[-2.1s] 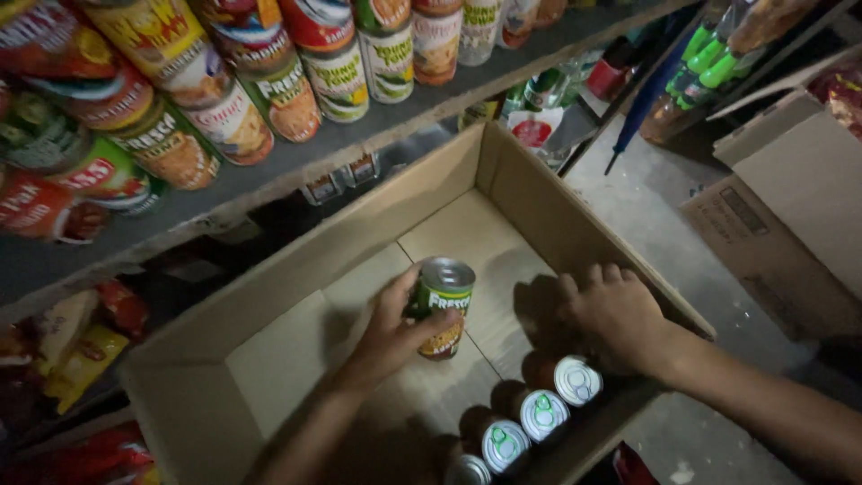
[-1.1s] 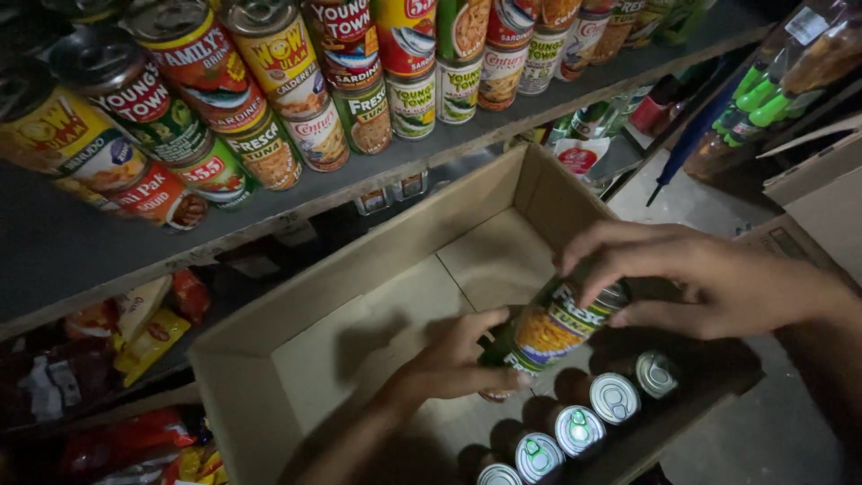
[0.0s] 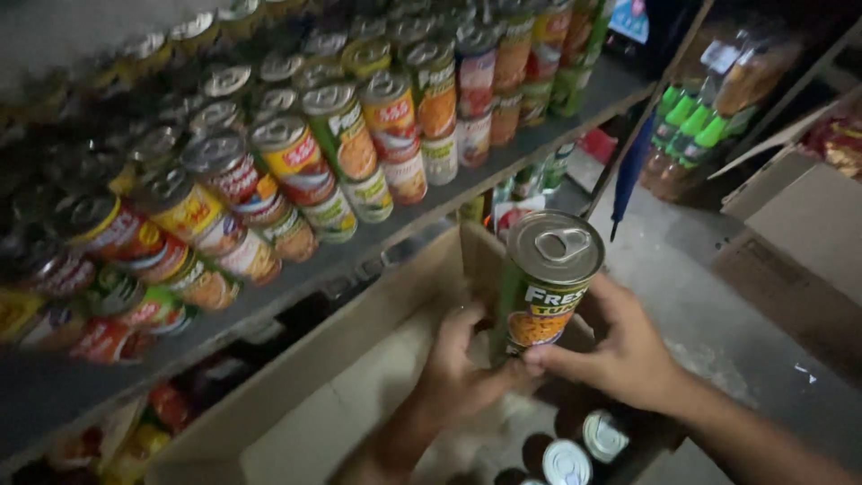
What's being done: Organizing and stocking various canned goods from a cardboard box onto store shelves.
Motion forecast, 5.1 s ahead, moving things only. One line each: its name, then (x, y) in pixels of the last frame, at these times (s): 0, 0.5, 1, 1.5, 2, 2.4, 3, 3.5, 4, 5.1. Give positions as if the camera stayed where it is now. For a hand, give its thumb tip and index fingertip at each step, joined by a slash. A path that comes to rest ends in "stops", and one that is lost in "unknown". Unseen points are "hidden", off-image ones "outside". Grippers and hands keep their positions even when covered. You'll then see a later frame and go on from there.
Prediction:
green Fresca tuna can: (519, 361) (610, 215) (621, 80) hidden hidden hidden hidden hidden hidden hidden
green Fresca tuna can: (544, 286) (654, 144) outside outside outside stops
yellow-labelled food can: (566, 463) (566, 463) (566, 463) (566, 463) (566, 463) (566, 463) (566, 463) (566, 463) (566, 463) (429, 417)
green Fresca tuna can: (603, 435) (603, 435) (603, 435) (603, 435) (603, 435) (603, 435) (603, 435) (603, 435) (603, 435) (480, 375)
left hand: (535, 366)/(513, 302) (621, 220)/(602, 173) (628, 155)/(627, 101) (613, 152)/(609, 117) (605, 166)/(597, 130) (599, 176)/(591, 131) (604, 174)/(592, 129) (578, 205)/(574, 152) (500, 451)/(510, 385) (453, 439)/(438, 369)
right hand: (530, 361)/(538, 265) (617, 215)/(628, 173) (621, 60)/(637, 36) (589, 51)/(598, 19) (575, 68)/(591, 49) (575, 77)/(582, 75) (573, 75)/(575, 74) (591, 72)/(595, 76) (564, 393)/(547, 358) (517, 383)/(492, 325)

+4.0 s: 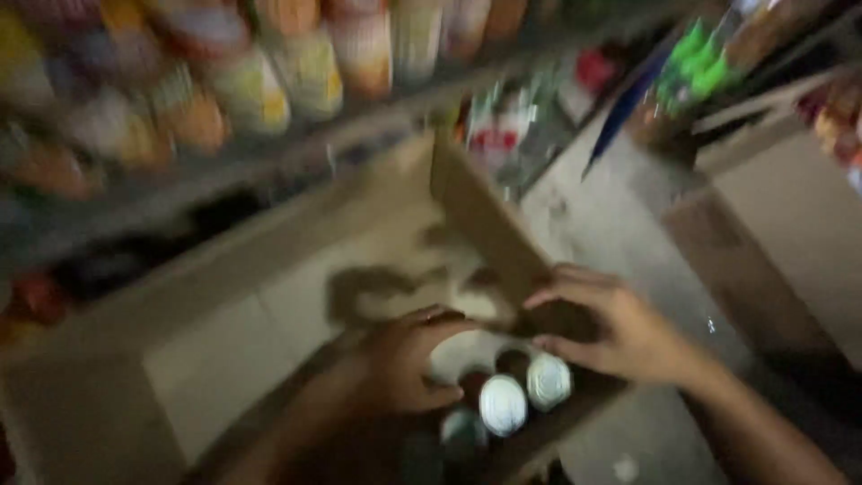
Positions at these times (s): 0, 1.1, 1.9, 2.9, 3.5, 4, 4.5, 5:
yellow-labelled food can: (500, 403) (398, 346) (345, 399) (354, 370) (470, 287) (685, 73) outside outside
green Fresca tuna can: (545, 379) (476, 305) (372, 297) (361, 288) (479, 199) outside outside outside
left hand: (458, 395)/(479, 329) (410, 380)/(403, 304) (357, 406)/(352, 319) (367, 376)/(349, 301) (490, 279)/(462, 206) (717, 88)/outside (746, 57)/outside (719, 42)/outside
right hand: (539, 347)/(528, 308) (498, 338)/(482, 269) (385, 331)/(362, 250) (365, 342)/(353, 242) (469, 289)/(486, 187) (667, 65)/outside outside outside

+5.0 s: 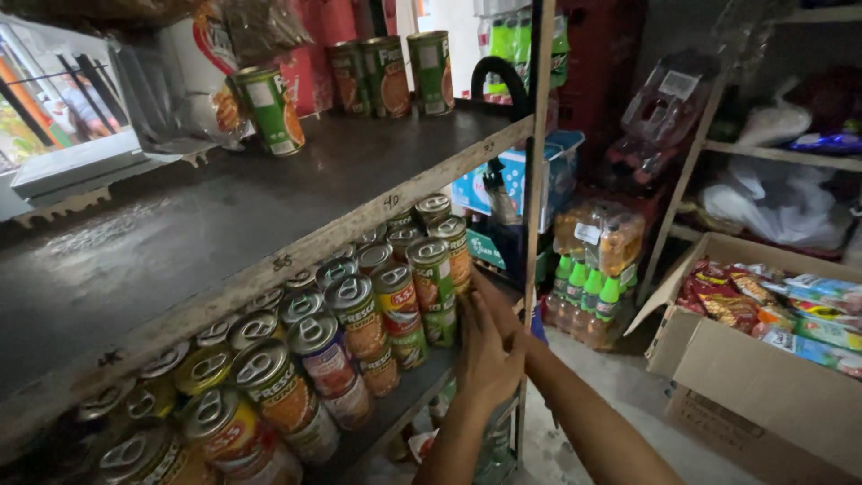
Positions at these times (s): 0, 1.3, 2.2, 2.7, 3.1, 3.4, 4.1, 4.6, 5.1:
green Fresca tuna can: (450, 252) (434, 270) stops
left hand: (526, 332)/(471, 294) outside/(461, 444) outside outside outside outside outside outside outside
right hand: (472, 292)/(466, 261) (463, 440)/(457, 360) outside outside outside outside outside outside outside

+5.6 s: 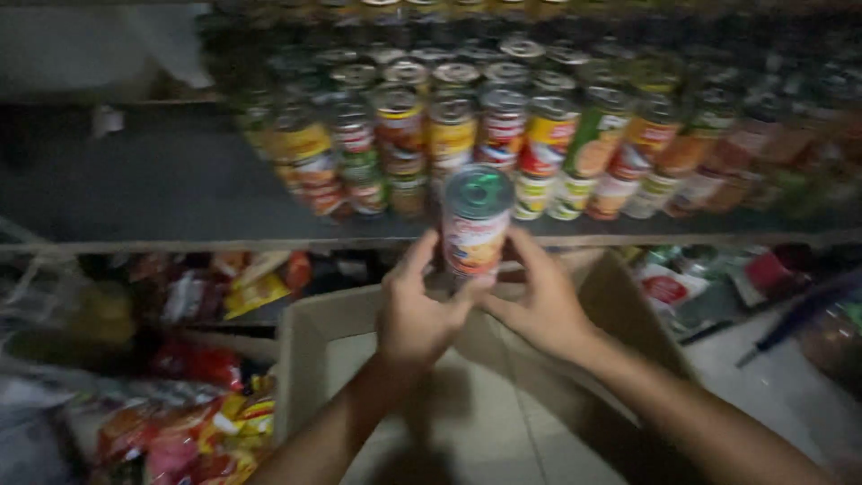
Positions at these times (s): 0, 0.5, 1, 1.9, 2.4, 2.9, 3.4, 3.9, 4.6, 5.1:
white Century tuna can: (470, 280) (229, 221) (226, 187) (225, 180) (223, 169) stops
white Century tuna can: (475, 222) (214, 167) (221, 140) (221, 132) (198, 112) stops
yellow Wow Ulam can: outside outside outside outside outside outside outside outside (392, 395) (382, 383)
red-orange Lucky 7 can: outside outside outside outside outside outside outside outside (470, 464) (413, 345)
left hand: (489, 279)/(449, 232) (236, 217)/(195, 173) (239, 172)/(204, 141) (247, 194)/(204, 153) (259, 231)/(235, 194) (404, 459)/(408, 421) outside outside/(426, 482) (399, 421)/(391, 363) (387, 418)/(399, 349)
right hand: (476, 293)/(491, 228) (245, 256)/(237, 186) (256, 277)/(254, 250) (243, 283)/(237, 260) (248, 296)/(238, 251) outside outside outside outside/(451, 483) (437, 371)/(385, 302)

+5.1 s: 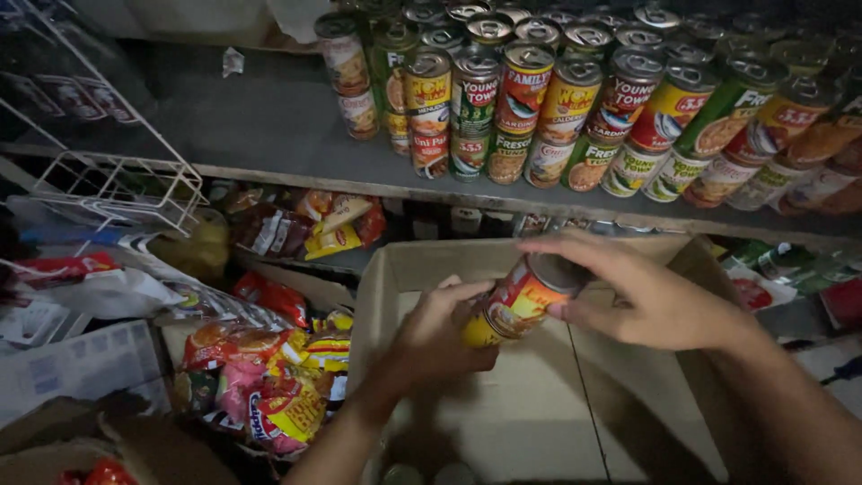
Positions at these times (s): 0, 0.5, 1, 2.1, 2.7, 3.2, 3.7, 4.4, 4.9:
yellow Wow Ulam can: (483, 327) (464, 297) (348, 219) (335, 161) (350, 155) (359, 149) stops
red-orange Lucky 7 can: (533, 290) (492, 229) (351, 163) (325, 110) (344, 99) (336, 86) stops
green Fresca tuna can: (455, 477) (455, 477) (455, 477) (455, 477) (455, 477) (455, 477) (455, 477) (507, 364) (557, 334)
dark-labelled food can: (403, 477) (403, 477) (403, 477) (403, 477) (403, 477) (403, 477) (403, 477) (472, 432) (528, 396)
left hand: (493, 357)/(504, 298) (480, 319)/(476, 253) (364, 232)/(342, 196) (333, 153)/(323, 118) (335, 159)/(321, 117) (349, 170)/(320, 126) (375, 449)/(381, 403) outside/(445, 431) (541, 401)/(531, 274)
right hand: (561, 315)/(518, 243) (485, 281)/(514, 157) (346, 211)/(363, 160) (329, 162)/(353, 132) (327, 168)/(355, 126) (348, 236)/(346, 195) unknown

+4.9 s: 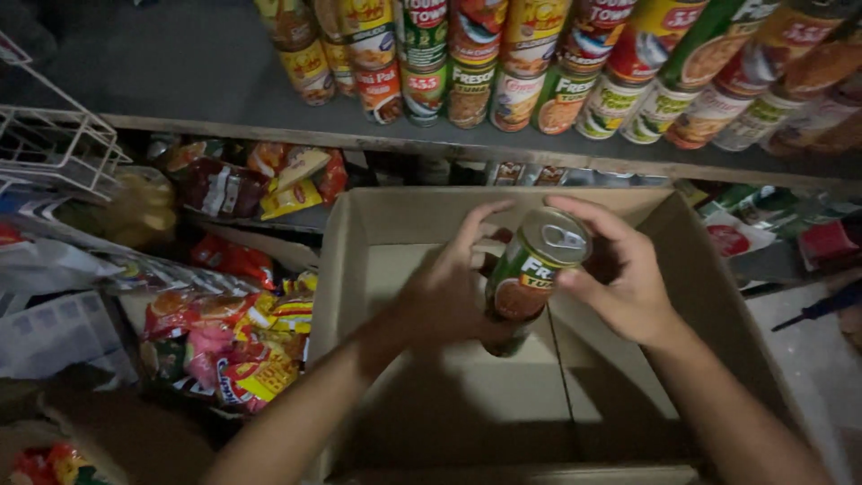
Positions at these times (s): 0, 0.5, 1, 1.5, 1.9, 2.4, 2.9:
green Fresca tuna can: (536, 265) (520, 255) (465, 212) (291, 19) (279, 4) outside outside
dark-labelled food can: (505, 331) (504, 293) (461, 273) (324, 115) (301, 87) (294, 70) (292, 71)
left hand: (519, 336)/(509, 205) (515, 305)/(498, 224) (484, 265)/(438, 191) (353, 71)/(262, 1) (325, 48)/outside (321, 48)/outside (365, 75)/(279, 16)
right hand: (556, 278)/(556, 204) (504, 289)/(527, 220) (486, 300)/(504, 228) (362, 172)/(371, 100) (321, 97)/(337, 65) (303, 97)/(321, 66) (375, 158)/(380, 124)

